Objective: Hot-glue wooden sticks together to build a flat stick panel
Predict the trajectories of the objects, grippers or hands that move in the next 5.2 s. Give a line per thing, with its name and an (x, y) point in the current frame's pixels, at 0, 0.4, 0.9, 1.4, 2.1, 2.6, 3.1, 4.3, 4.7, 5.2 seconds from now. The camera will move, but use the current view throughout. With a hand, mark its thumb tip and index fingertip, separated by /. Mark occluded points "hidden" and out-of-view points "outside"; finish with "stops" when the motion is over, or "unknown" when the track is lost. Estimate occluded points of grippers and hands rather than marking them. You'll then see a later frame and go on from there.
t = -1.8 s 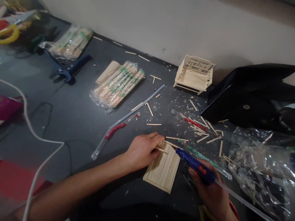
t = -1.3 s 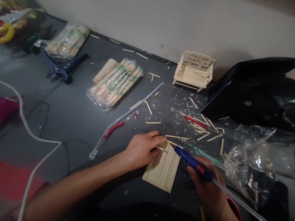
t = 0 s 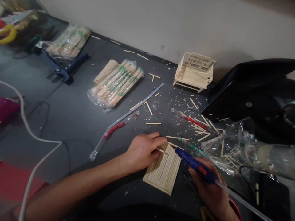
blue hot glue gun: (197, 166) (194, 165) (191, 166) (196, 168) (196, 167) (203, 171) (205, 170) stops
left hand: (154, 148)/(166, 142) (156, 148)/(166, 141) (156, 149)/(166, 141) (156, 149)/(166, 142) (169, 156)/(164, 143) (169, 155)/(165, 142) (169, 155)/(166, 142) (172, 163)/(165, 144) stops
right hand: (193, 168)/(192, 162) (189, 167)/(190, 160) (188, 165)/(187, 160) (191, 170)/(191, 163) (192, 170)/(192, 163) (200, 172)/(199, 166) (201, 169)/(201, 164) (201, 172)/(200, 166) (205, 175)/(203, 168) (206, 174)/(205, 167)

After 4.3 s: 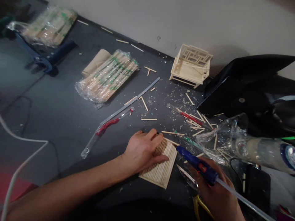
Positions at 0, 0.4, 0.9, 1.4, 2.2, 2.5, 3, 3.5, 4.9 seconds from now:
blue hot glue gun: (199, 165) (201, 166) (200, 166) (203, 164) (200, 162) (197, 160) (192, 158) (185, 155) (183, 154)
left hand: (167, 158)/(160, 140) (167, 159)/(161, 140) (167, 158)/(161, 140) (168, 159)/(161, 140) (168, 159)/(160, 139) (167, 158)/(160, 140) (167, 158)/(160, 140) (168, 159)/(161, 133) (165, 156)/(161, 127)
right hand: (196, 166)/(195, 161) (198, 169)/(197, 162) (199, 168)/(199, 161) (198, 168)/(199, 160) (195, 164)/(197, 159) (192, 162)/(193, 158) (188, 160)/(189, 155) (182, 158)/(183, 152) (179, 156)/(179, 152)

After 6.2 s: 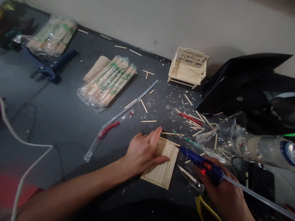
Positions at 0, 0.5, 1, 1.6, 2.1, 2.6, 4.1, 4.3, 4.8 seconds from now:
blue hot glue gun: (203, 164) (203, 159) (222, 155) outside outside outside stops
short wooden stick: hidden hidden hidden (157, 134) (161, 138) hidden (167, 141) (169, 142) (170, 142)
left hand: (167, 158)/(162, 129) (167, 159)/(161, 129) (167, 159)/(162, 129) (151, 136)/(155, 138) (155, 137)/(160, 139) (163, 147)/(166, 147) (159, 137)/(159, 138) (158, 138)/(159, 139) (161, 137)/(161, 138)
right hand: (201, 167)/(201, 162) (199, 162)/(199, 159) (209, 165)/(211, 171) outside unknown

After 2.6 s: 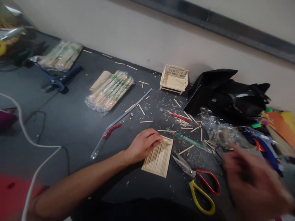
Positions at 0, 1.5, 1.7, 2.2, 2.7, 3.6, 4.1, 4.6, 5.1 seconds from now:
short wooden stick: hidden (162, 137) (164, 137) (164, 137) (164, 138) (164, 137) (163, 137) (169, 142) (166, 141)
left hand: (159, 140)/(161, 141) (155, 134)/(156, 135) (154, 135)/(156, 136) (157, 133)/(157, 135) (156, 133)/(156, 135) (155, 133)/(156, 135) (155, 132)/(156, 134) (164, 143)/(169, 144) (166, 141)/(168, 143)
right hand: (208, 155)/(207, 144) (170, 139)/(167, 141) (171, 139)/(168, 138) (174, 138)/(172, 140) (172, 139)/(171, 142) (175, 136)/(172, 139) (171, 139)/(169, 141) (173, 151)/(167, 146) (196, 193)/(200, 171)

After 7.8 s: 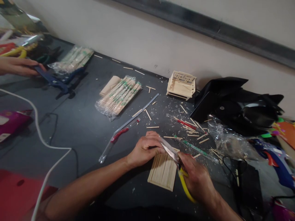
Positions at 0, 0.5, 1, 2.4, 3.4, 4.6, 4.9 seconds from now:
scissors with red and yellow handles: (177, 159) (176, 157) (176, 159) (175, 158) (205, 159) stops
short wooden stick: (162, 152) (161, 153) (161, 154) (163, 153) (173, 154) (169, 147) (171, 147)
left hand: (169, 152)/(167, 154) (167, 149)/(168, 150) (167, 151)/(167, 153) (168, 151)/(165, 151) (171, 155)/(177, 142) (163, 145)/(163, 145) (162, 143)/(162, 146)
right hand: (185, 167)/(173, 154) (181, 164)/(173, 150) (182, 166)/(173, 152) (182, 165)/(173, 155) (178, 156)/(174, 156) (176, 151)/(173, 150) (181, 148)/(177, 148)

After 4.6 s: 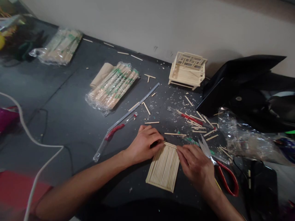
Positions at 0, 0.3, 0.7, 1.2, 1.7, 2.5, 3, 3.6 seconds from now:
right hand: (179, 150)/(175, 149) (184, 147)/(180, 146) (182, 148)/(179, 148) (180, 148)/(178, 151) (182, 147)/(179, 150) (181, 148)/(180, 152) (179, 148)/(177, 149) (180, 148)/(176, 152)

